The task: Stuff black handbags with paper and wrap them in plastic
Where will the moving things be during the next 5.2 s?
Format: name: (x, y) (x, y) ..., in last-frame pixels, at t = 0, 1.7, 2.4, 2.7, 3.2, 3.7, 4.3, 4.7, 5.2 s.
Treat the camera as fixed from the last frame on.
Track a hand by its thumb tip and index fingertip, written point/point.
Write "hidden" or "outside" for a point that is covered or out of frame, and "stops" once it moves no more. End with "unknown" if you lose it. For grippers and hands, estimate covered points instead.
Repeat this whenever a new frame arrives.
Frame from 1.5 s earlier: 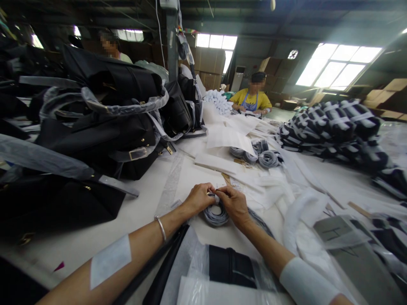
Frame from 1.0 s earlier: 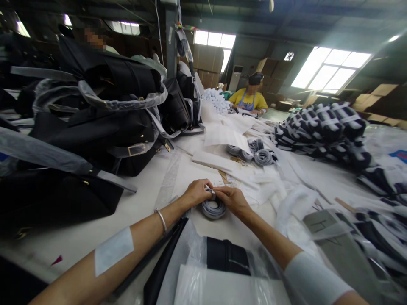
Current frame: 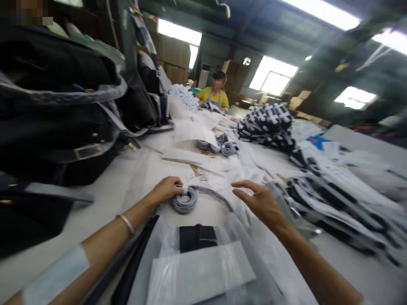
left hand: (183, 192)/(183, 190) (185, 187)/(182, 185) (187, 192)/(183, 188) (187, 191)/(183, 188) (187, 192)/(183, 188) (185, 191)/(183, 186) (161, 193)/(165, 183) (143, 218)/(145, 206) (153, 241)/(154, 232)

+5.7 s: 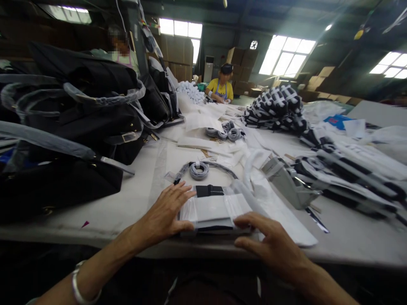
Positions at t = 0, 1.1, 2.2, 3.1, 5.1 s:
coiled plastic-wrapped strap: (199, 170) (199, 170) (199, 170) (290, 129) hidden
black handbag wrapped in white padding: (213, 210) (210, 209) (221, 211) (374, 151) hidden
left hand: (193, 227)/(197, 194) (223, 228)/(227, 205) (183, 214)/(180, 196) (258, 198)/(255, 184) (32, 286)/(31, 278)
right hand: (233, 244)/(231, 226) (234, 231)/(225, 190) (232, 208)/(223, 218) outside (211, 196)/(211, 183)

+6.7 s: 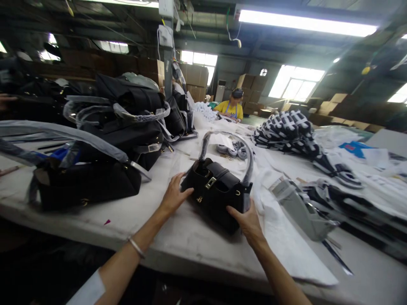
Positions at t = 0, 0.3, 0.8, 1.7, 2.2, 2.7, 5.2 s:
black handbag with gold clasp: (216, 195) (217, 195) (218, 215) (211, 218) (207, 217) (208, 215) hidden
white paper sheet: hidden hidden hidden hidden hidden (220, 138) (212, 129)
left hand: (194, 190)/(190, 178) (191, 186)/(190, 177) (207, 218)/(209, 203) (199, 225)/(210, 216) (193, 229)/(207, 218) (204, 224)/(213, 213) unknown
right hand: (228, 206)/(241, 194) (236, 204)/(238, 196) (244, 204)/(242, 192) (217, 214)/(210, 216) (215, 213)/(212, 217) (236, 233)/(221, 215) (223, 133)/(221, 132)

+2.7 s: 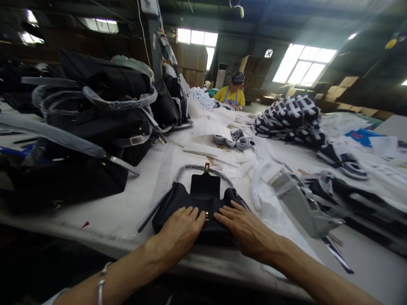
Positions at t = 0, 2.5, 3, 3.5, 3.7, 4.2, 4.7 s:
black handbag with gold clasp: (200, 212) hidden (206, 205) (207, 210) stops
white paper sheet: (213, 127) (205, 116) (196, 188) (198, 193) (201, 193) (202, 190) (203, 188)
right hand: (229, 234)/(213, 214) (219, 121)/(217, 121) (209, 212)/(202, 211) (203, 213)/(198, 199) (199, 223)/(197, 204) (204, 222)/(206, 200) (207, 213)/(203, 203)

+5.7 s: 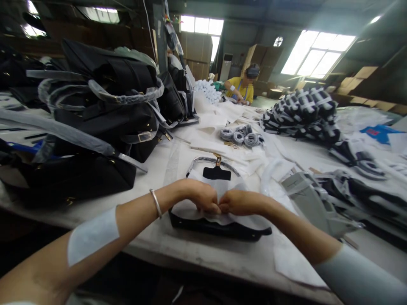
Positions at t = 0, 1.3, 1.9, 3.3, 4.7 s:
white paper sheet: (218, 202) (218, 211) stops
left hand: (217, 216)/(210, 216) (214, 186)/(208, 189) (210, 182)/(204, 189) (218, 198)/(217, 192) (221, 196)/(220, 190)
right hand: (219, 210)/(221, 214) (220, 187)/(228, 197) (226, 186)/(230, 184) (223, 185)/(228, 174) (223, 180)/(233, 165)

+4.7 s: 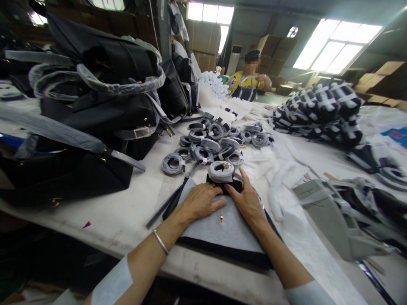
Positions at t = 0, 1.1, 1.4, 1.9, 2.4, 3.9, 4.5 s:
white paper sheet: (219, 222) (226, 214) (218, 218) (223, 215) (220, 218) (220, 230) (220, 230)
left hand: (225, 203)/(224, 195) (224, 204)/(221, 198) (224, 203)/(218, 196) (221, 189)/(214, 196) (212, 187)/(213, 190) (202, 186)/(210, 182) (223, 228)/(229, 228)
right hand: (228, 184)/(240, 167) (232, 146)/(234, 144) (225, 195)/(226, 201) (225, 186)/(229, 200) (228, 188)/(231, 174) (222, 225)/(215, 220) (220, 233)/(216, 227)

